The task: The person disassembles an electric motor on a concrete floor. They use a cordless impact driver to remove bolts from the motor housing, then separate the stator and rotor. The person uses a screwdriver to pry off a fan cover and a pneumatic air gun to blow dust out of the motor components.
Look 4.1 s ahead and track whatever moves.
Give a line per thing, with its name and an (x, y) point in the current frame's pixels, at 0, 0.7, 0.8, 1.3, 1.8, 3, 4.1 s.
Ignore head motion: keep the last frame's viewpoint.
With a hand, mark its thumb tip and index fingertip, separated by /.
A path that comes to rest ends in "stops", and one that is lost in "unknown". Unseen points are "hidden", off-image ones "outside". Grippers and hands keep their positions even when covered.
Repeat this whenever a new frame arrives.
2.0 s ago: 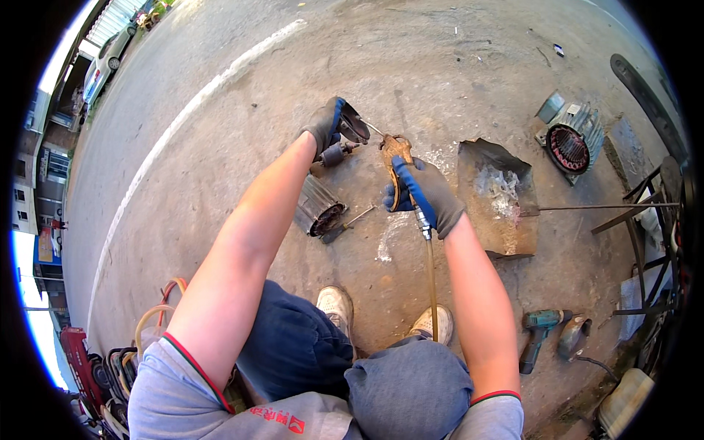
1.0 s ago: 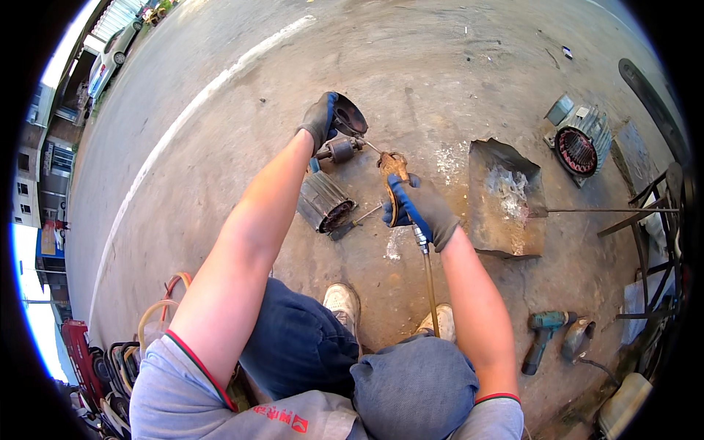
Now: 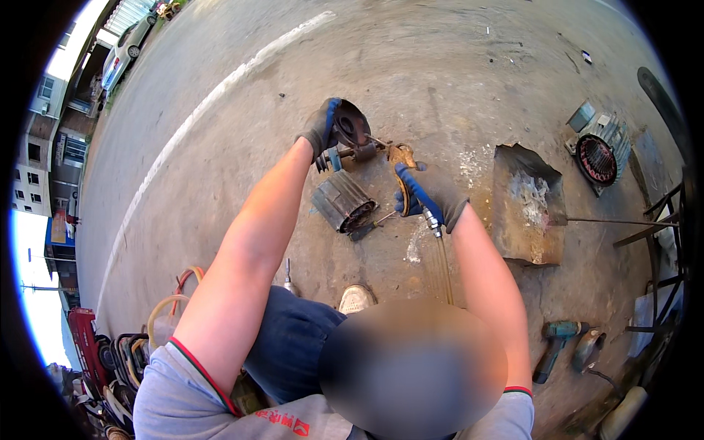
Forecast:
pneumatic air blow gun: (403, 162) (392, 173) (403, 158) (418, 172) (424, 210) (407, 278) (404, 287)
dark round motor end cover: (350, 124) (355, 133) (356, 134) (356, 148) (334, 194) (305, 357) (305, 357)
left hand: (335, 100)/(345, 109) (345, 103)/(354, 112) (345, 105)/(354, 112) (343, 126)/(348, 124) (308, 162)/(324, 168) (332, 333)/(316, 319) (303, 356)/(297, 350)
right hand: (394, 161)/(397, 175) (397, 176)/(391, 188) (403, 167)/(399, 177) (411, 183)/(404, 194) (428, 216)/(417, 225) (408, 288)/(410, 292) (406, 299)/(408, 298)

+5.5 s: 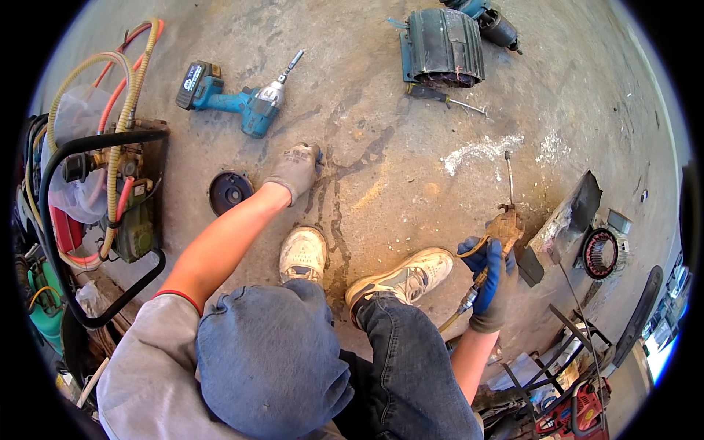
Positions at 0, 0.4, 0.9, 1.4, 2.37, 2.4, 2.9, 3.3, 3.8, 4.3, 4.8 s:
pneumatic air blow gun: (505, 231) (507, 236) (491, 212) (480, 257) (372, 344) (370, 340) (373, 327) (362, 304) (362, 304) hidden hidden
blue slotted fan cover: (490, 358) (490, 358) (490, 358) (490, 358) (490, 358) (490, 358) (490, 358) (481, 357) (493, 361) (514, 279) (306, 147)
left hand: (315, 165)/(315, 155) (247, 181)/(245, 174) (223, 197)/(218, 181) (252, 169)/(249, 148) (428, 64)/(462, 43) (423, 57)/(458, 37) (423, 71)/(458, 44) (408, 49)/(449, 31) (404, 41)/(447, 23) (449, 94)/(473, 64) (274, 162)/(283, 127)
right hand: (498, 241)/(488, 235) (500, 247)/(492, 237) (489, 225)/(482, 216) (466, 268)/(462, 257) (355, 341)/(357, 335) (355, 336)/(356, 330) (375, 335)/(374, 330) (459, 359)/(452, 346) (466, 367)/(462, 363) (504, 308)/(505, 296) (365, 155)/(376, 135)

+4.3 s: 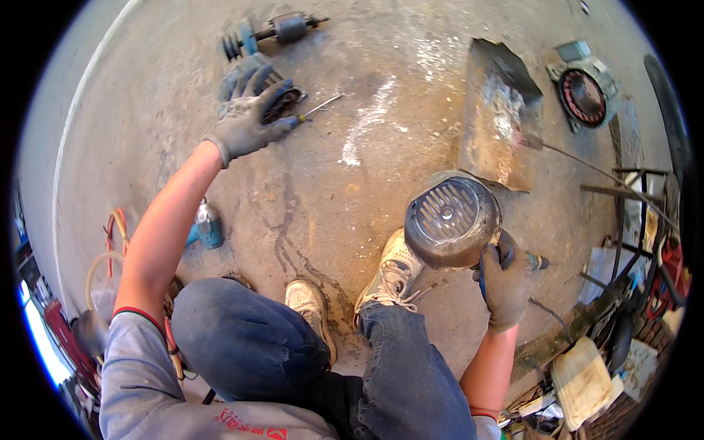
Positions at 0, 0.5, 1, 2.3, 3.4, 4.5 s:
dark round motor end cover: (236, 282) (236, 282) (236, 282) (182, 266) (179, 266) (231, 301)
blue slotted fan cover: (452, 220) (207, 249) (212, 294) (153, 305) (153, 308) (234, 301)
left hand: (283, 123)/(281, 83) (219, 261)/(217, 234) (227, 301)/(222, 295) (165, 267)/(171, 261) (168, 269)/(170, 261) (222, 313)/(217, 300)
right hand: (485, 248)/(484, 233) (250, 223)/(254, 201) (229, 277)/(236, 254) (173, 287)/(130, 275) (178, 277)/(133, 263) (245, 268)/(256, 261)

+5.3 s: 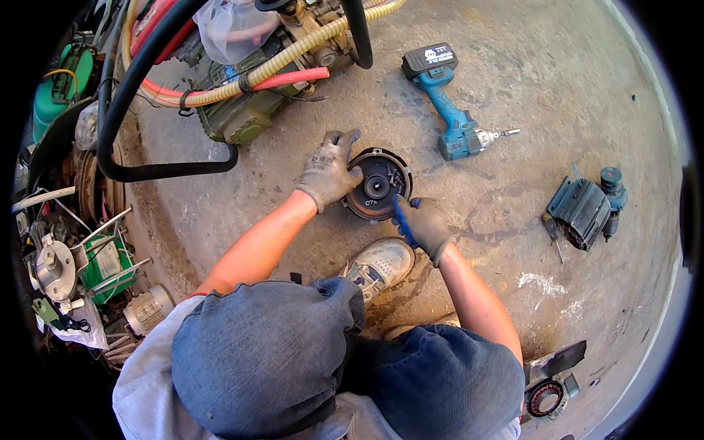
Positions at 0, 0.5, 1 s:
left hand: (356, 170)/(353, 132) (357, 173)/(355, 149) (349, 164)/(350, 140)
right hand: (395, 197)/(400, 218) (394, 197)/(406, 212) (402, 208)/(421, 213)

